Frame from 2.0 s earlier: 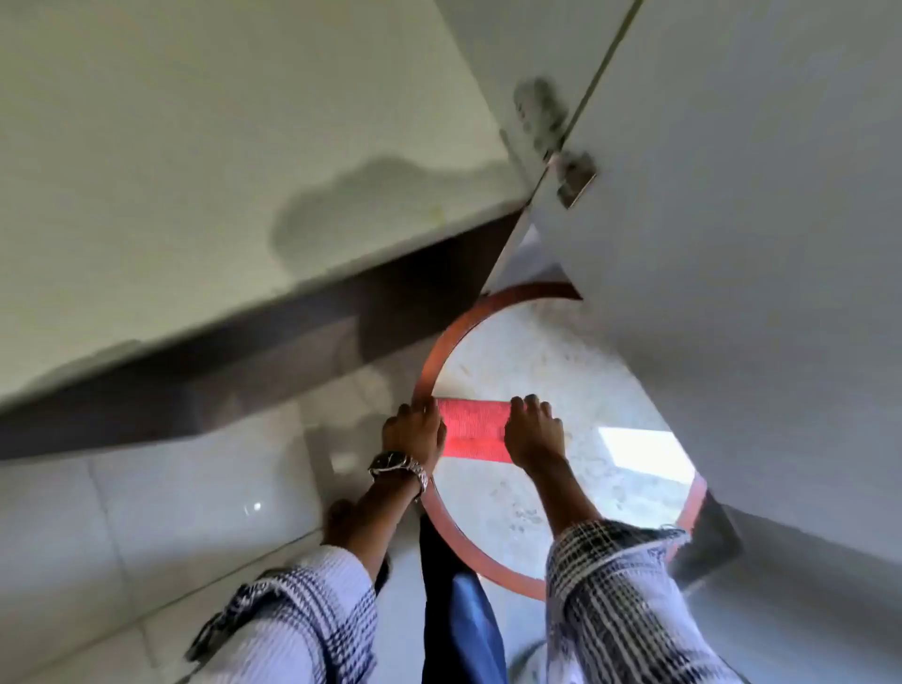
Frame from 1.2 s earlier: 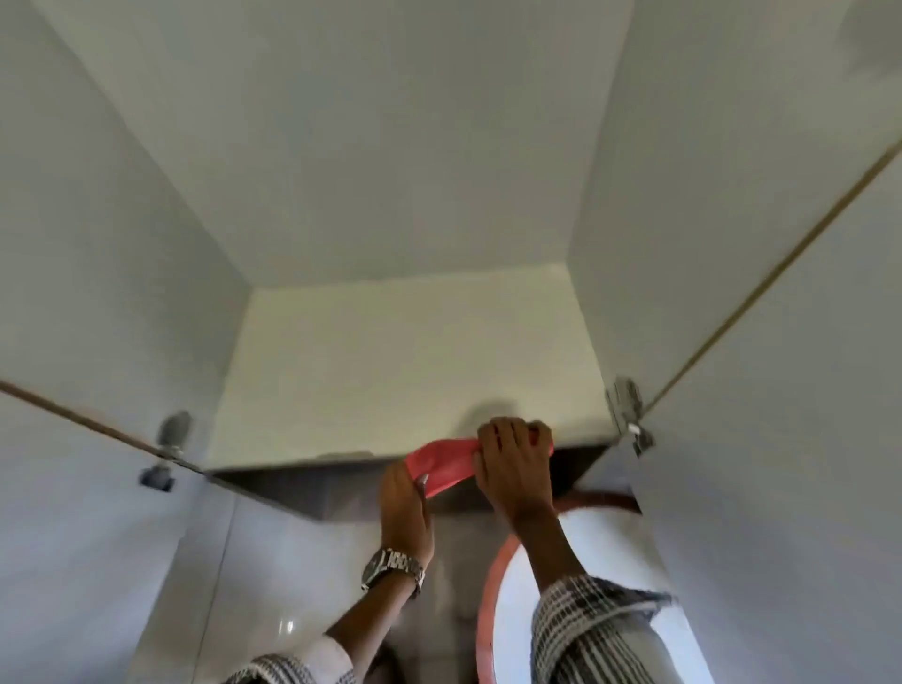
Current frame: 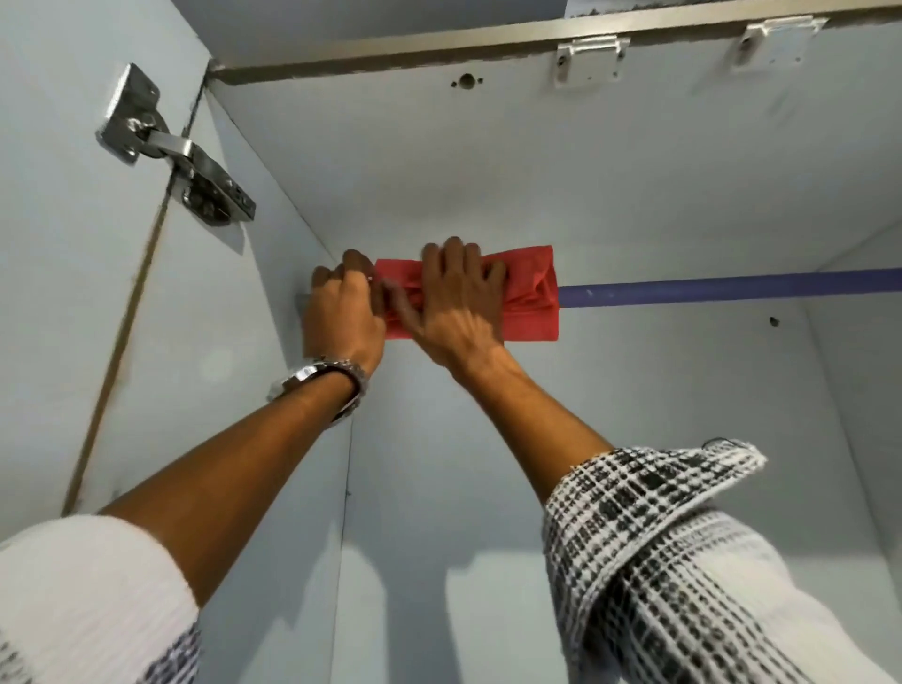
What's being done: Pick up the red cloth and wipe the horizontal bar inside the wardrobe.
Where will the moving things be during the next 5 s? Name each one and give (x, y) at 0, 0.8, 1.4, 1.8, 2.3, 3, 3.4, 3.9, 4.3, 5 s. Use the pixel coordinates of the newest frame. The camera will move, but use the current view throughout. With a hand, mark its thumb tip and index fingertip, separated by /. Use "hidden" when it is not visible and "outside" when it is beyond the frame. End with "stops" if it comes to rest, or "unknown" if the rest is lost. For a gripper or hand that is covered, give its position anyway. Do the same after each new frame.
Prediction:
red cloth: (468, 293) (699, 312) outside (739, 329) (450, 312) (608, 309) (852, 308) (895, 302) (554, 310) (609, 402)
left hand: (367, 293)/(363, 276) (588, 326)/(531, 270) (790, 322)/(725, 264) (587, 337)/(559, 272) (370, 338)/(339, 278) (529, 339)/(475, 280) (721, 326)/(669, 272) (724, 344)/(727, 271) (410, 332)/(386, 280) (491, 423)/(501, 356)
right hand: (401, 278)/(436, 270) (587, 310)/(609, 267) (824, 293)/(850, 247) (637, 300)/(667, 262) (375, 315)/(404, 274) (538, 313)/(555, 268) (729, 304)/(759, 257) (777, 298)/(824, 261) (503, 308)/(541, 284) (613, 385)/(555, 336)

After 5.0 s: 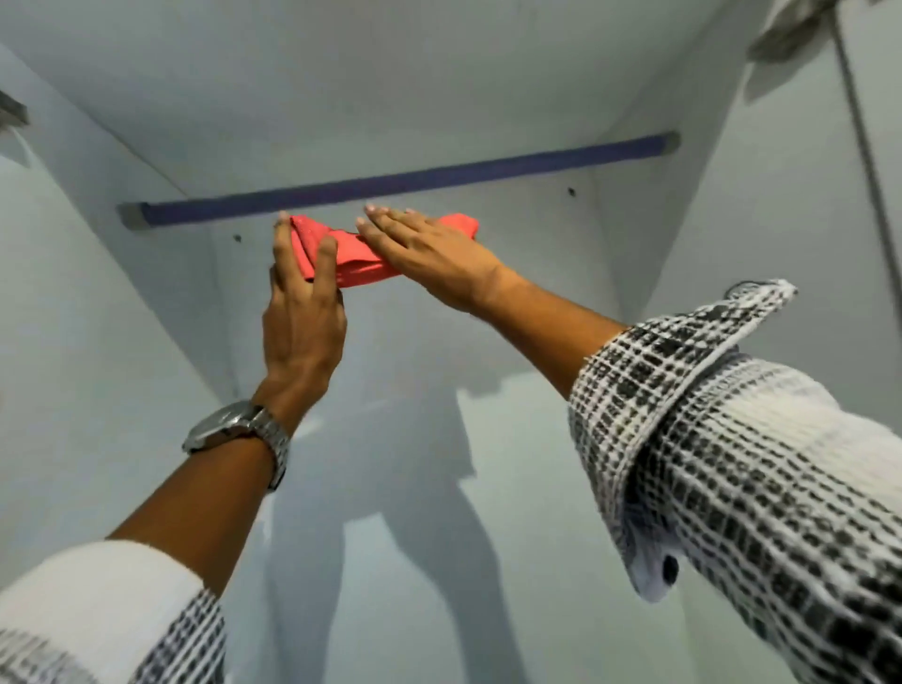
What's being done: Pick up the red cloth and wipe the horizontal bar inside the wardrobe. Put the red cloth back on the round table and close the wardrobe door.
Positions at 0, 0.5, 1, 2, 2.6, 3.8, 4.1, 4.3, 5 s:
red cloth: (378, 250) outside hidden hidden hidden hidden hidden hidden hidden
wardrobe door with black handle and lock: (878, 113) (878, 113) (878, 113) outside outside (753, 679) (783, 682) (802, 661) (802, 661)
left hand: (329, 290)/(324, 233) outside unknown
right hand: (416, 246)/(366, 211) outside unknown

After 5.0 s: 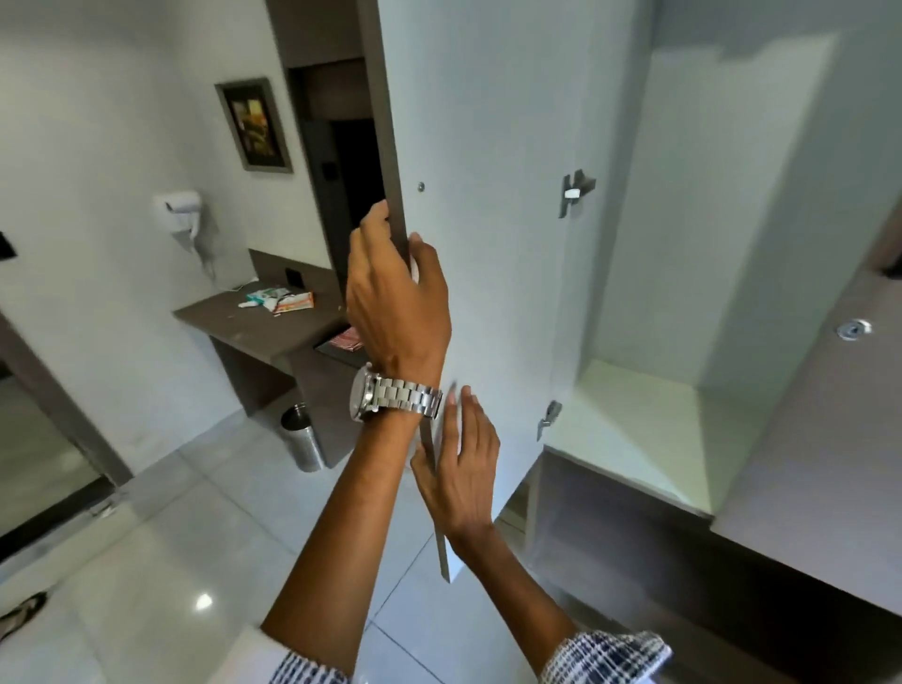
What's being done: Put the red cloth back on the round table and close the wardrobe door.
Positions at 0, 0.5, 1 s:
wardrobe door with black handle: (482, 247) (646, 260) (639, 226)
left hand: (410, 231)/(387, 202) (786, 332)/(775, 259) (834, 281)/(828, 220)
right hand: (416, 445)/(459, 391) (700, 434)/(759, 414) (772, 360)/(823, 330)

